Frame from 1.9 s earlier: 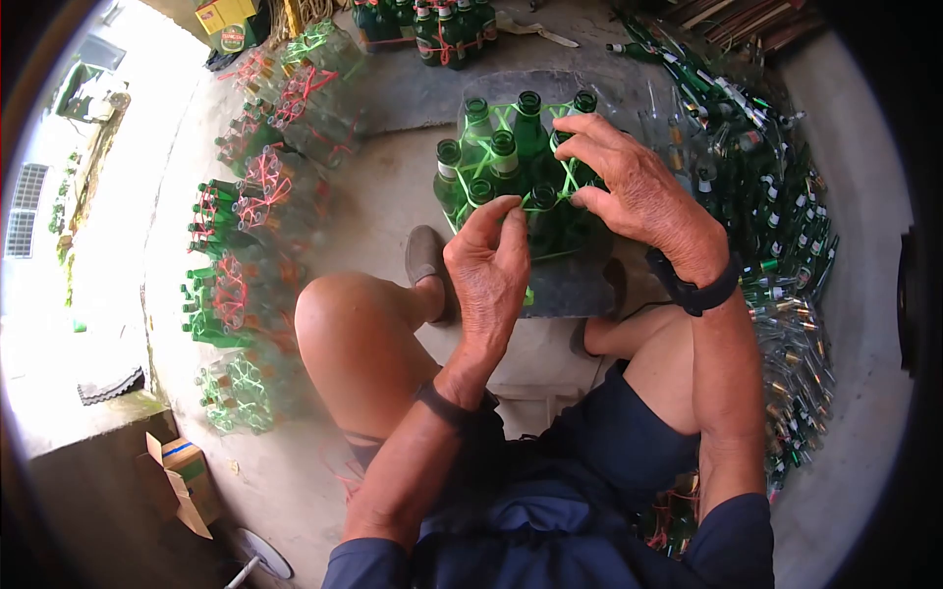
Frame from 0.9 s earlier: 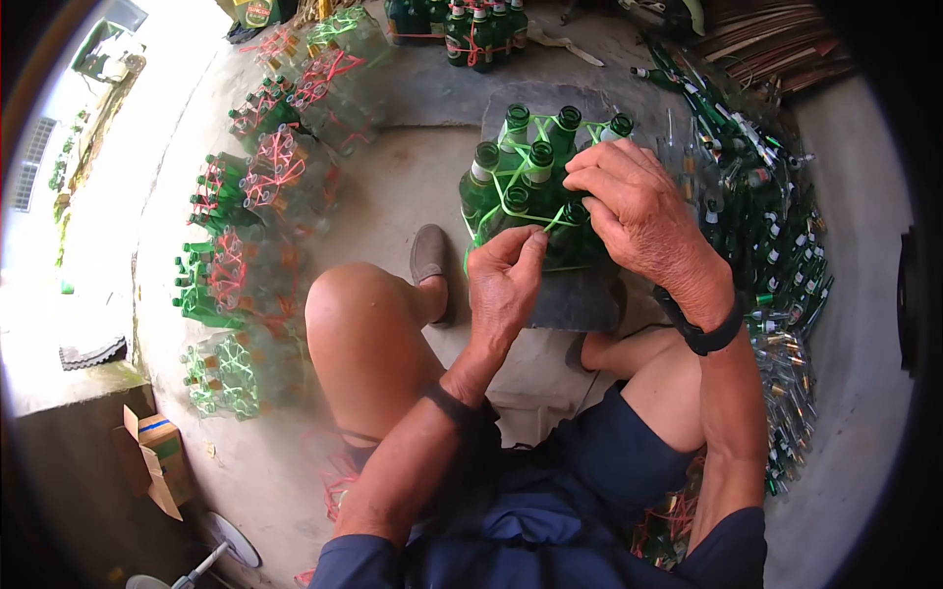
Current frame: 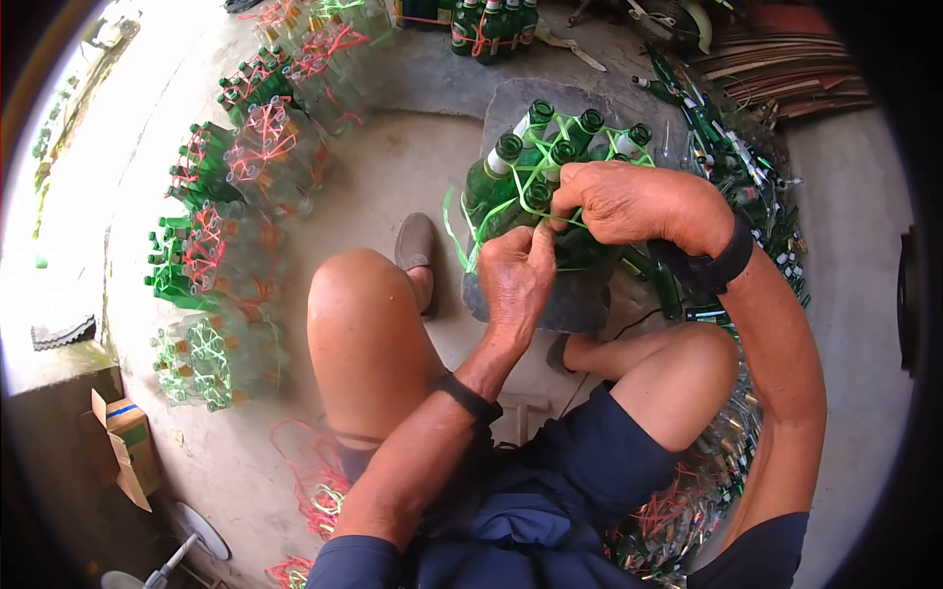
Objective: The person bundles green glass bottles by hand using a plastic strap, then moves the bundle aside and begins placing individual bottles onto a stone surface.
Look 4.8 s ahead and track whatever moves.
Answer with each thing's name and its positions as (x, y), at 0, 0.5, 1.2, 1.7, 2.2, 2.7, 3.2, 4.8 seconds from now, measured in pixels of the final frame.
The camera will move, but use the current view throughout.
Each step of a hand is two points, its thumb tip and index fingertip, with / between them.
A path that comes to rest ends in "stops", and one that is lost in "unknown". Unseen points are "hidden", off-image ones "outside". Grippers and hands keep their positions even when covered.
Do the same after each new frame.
green plastic strap: (551, 216) (561, 215) (564, 202) (563, 199) (564, 197) (564, 198) (560, 203) (557, 212)
left hand: (548, 222)/(543, 251) (552, 225)/(551, 251) (557, 224)/(555, 247) (560, 221)/(561, 247) (556, 219)/(563, 241) stops
right hand: (600, 218)/(566, 229) (600, 192)/(588, 189) (599, 144)/(607, 136) (585, 134)/(585, 126) (576, 125)/(577, 120) (555, 119)/(546, 116) (565, 125)/(552, 128) (548, 143)/(555, 146)

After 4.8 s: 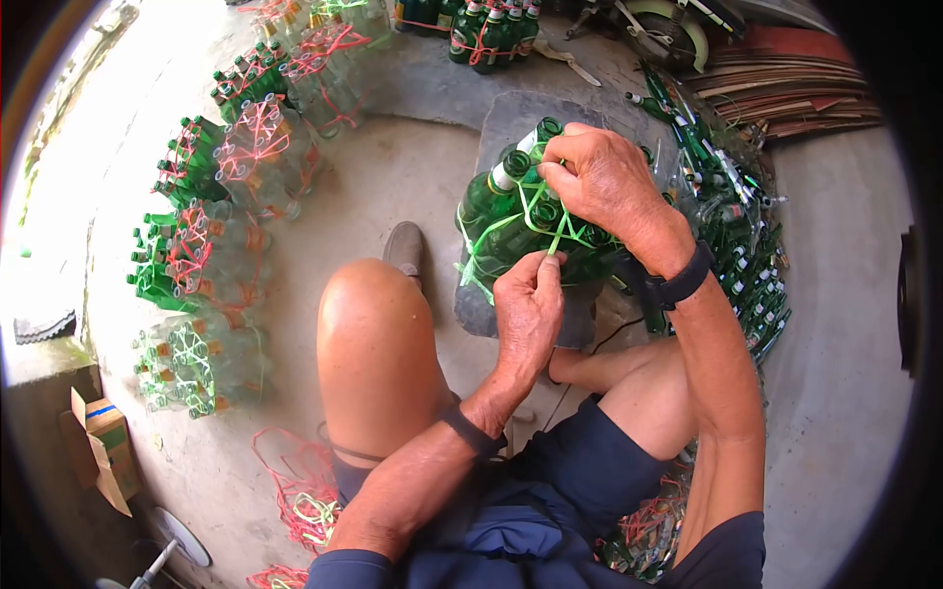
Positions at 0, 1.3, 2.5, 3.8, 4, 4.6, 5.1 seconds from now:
green plastic strap: (560, 231) (543, 237) (550, 238) (584, 212) (573, 210) (579, 200) (579, 203)
right hand: (556, 162)/(562, 166) (574, 233)/(565, 171) (536, 255)/(556, 280) (599, 218)/(591, 239) (583, 216)/(574, 230) (591, 201)/(582, 195) (597, 192)/(597, 192)

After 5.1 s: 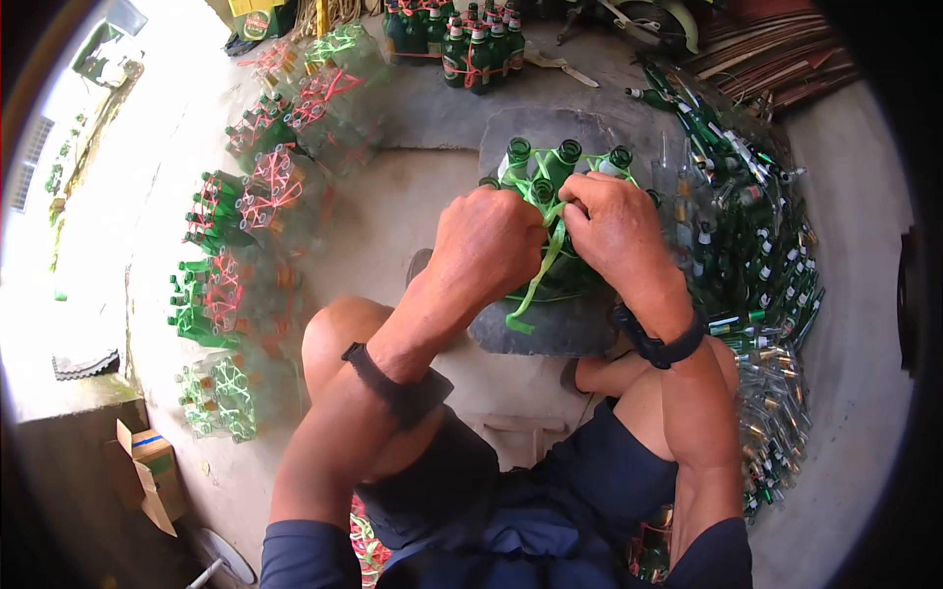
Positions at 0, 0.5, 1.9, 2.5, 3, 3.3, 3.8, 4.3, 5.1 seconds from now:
green plastic strap: (556, 218) (549, 221) (543, 245) (537, 258) (551, 232) (547, 234) (540, 222) (541, 217) (547, 247)
left hand: (529, 235)/(521, 236) (528, 234)/(524, 233) (527, 233)/(527, 225) (515, 226)/(519, 222) (531, 228)/(523, 220) (525, 224)/(521, 215) (522, 217)/(521, 211) (528, 217)/(524, 210) (524, 243)/(533, 228)
right hand: (573, 204)/(573, 203) (567, 209)/(570, 204) (551, 217)/(554, 198) (545, 220)/(553, 191) (570, 212)/(566, 195) (566, 239)/(564, 226) (546, 233)/(557, 231) (553, 230)/(562, 230) (561, 292)/(559, 286)

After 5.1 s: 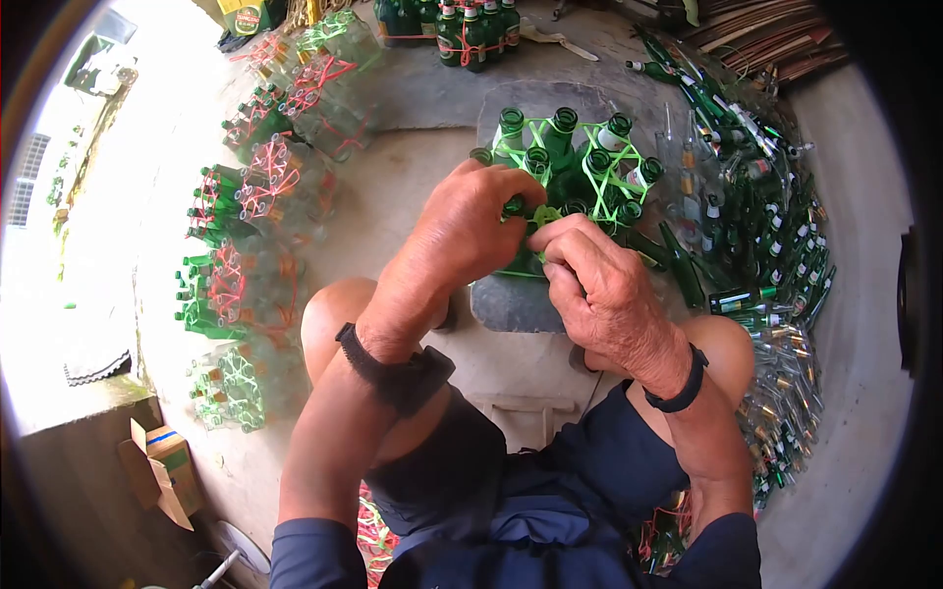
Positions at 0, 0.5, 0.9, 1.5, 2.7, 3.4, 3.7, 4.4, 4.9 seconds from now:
green plastic strap: (544, 218) (543, 219) (545, 219) (549, 218) (561, 223) (558, 231) (560, 224) (541, 210) (547, 213)
left hand: (520, 215)/(529, 199) (518, 213)/(529, 197) (519, 214)/(529, 196) (516, 217)/(524, 192) (506, 193)/(517, 169) (540, 191)/(619, 170) (547, 185)/(619, 170) (550, 185)/(617, 185) (550, 191)/(614, 175)
right hand: (559, 264)/(556, 257) (545, 289)/(546, 278) (549, 282)/(545, 282) (534, 316)/(529, 302) (722, 376)/(737, 348) (708, 372)/(725, 352) (707, 372)/(722, 351) (702, 367)/(719, 346) (698, 362)/(713, 342)

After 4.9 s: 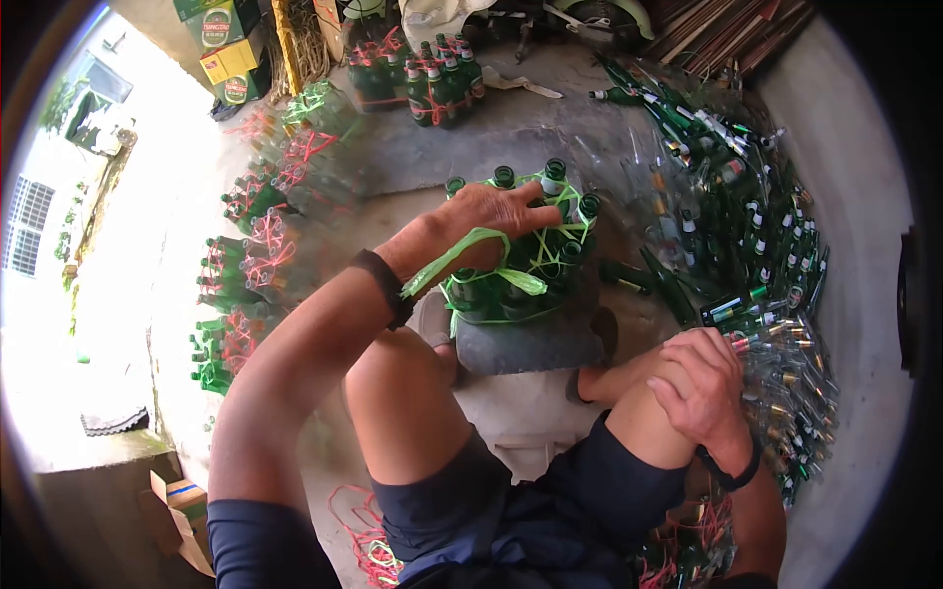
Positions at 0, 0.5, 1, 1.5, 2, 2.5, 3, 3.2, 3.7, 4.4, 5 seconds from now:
bundle of green glass bottles: (519, 244) (484, 233) (479, 233) (457, 232) (380, 254) (365, 262) (372, 224) stops
green plastic strap: (500, 265) (487, 250) (480, 237) (453, 236) (363, 251) (354, 248) (364, 214) (364, 207) (366, 205) (367, 201) (361, 207)
left hand: (500, 245)/(557, 220) (467, 232)/(516, 193) (451, 226)/(491, 181) (437, 223)/(458, 182) (357, 243)/(358, 206) (348, 254)/(346, 218) (352, 220)/(355, 189) (352, 214)/(356, 183) (357, 212)/(359, 183) (345, 219)/(344, 192) (364, 249)/(349, 248)
right hand: (662, 380)/(673, 359) (665, 380)/(676, 357) (662, 379)/(673, 355) (663, 380)/(674, 355) (654, 377)/(665, 352) (654, 378)/(663, 349) (650, 354)/(655, 338) (649, 350)/(657, 335) (639, 348)/(652, 334) (657, 366)/(661, 345) (654, 357)/(655, 348)

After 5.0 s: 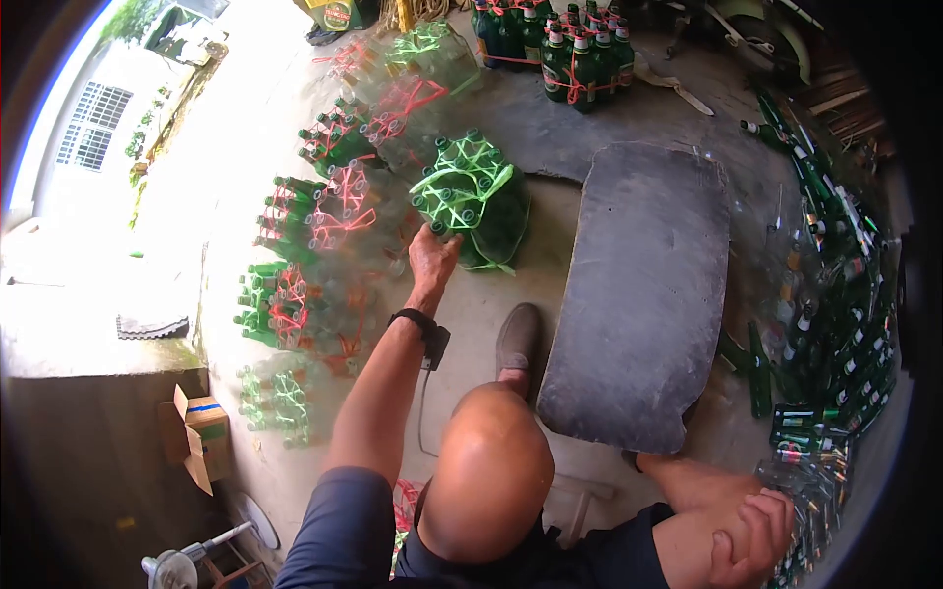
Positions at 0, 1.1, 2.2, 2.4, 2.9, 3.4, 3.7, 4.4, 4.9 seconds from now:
left hand: (460, 237)/(442, 229) (441, 269)/(427, 257) (453, 488)/(464, 459) (437, 503)/(450, 464) (474, 541)/(465, 527) (501, 526)/(511, 528) (495, 519)/(510, 519) (498, 522)/(514, 516) outside
right hand: (733, 525)/(739, 510) (725, 535)/(747, 508) (711, 547)/(740, 533) (682, 569)/(723, 551) outside outside outside outside outside

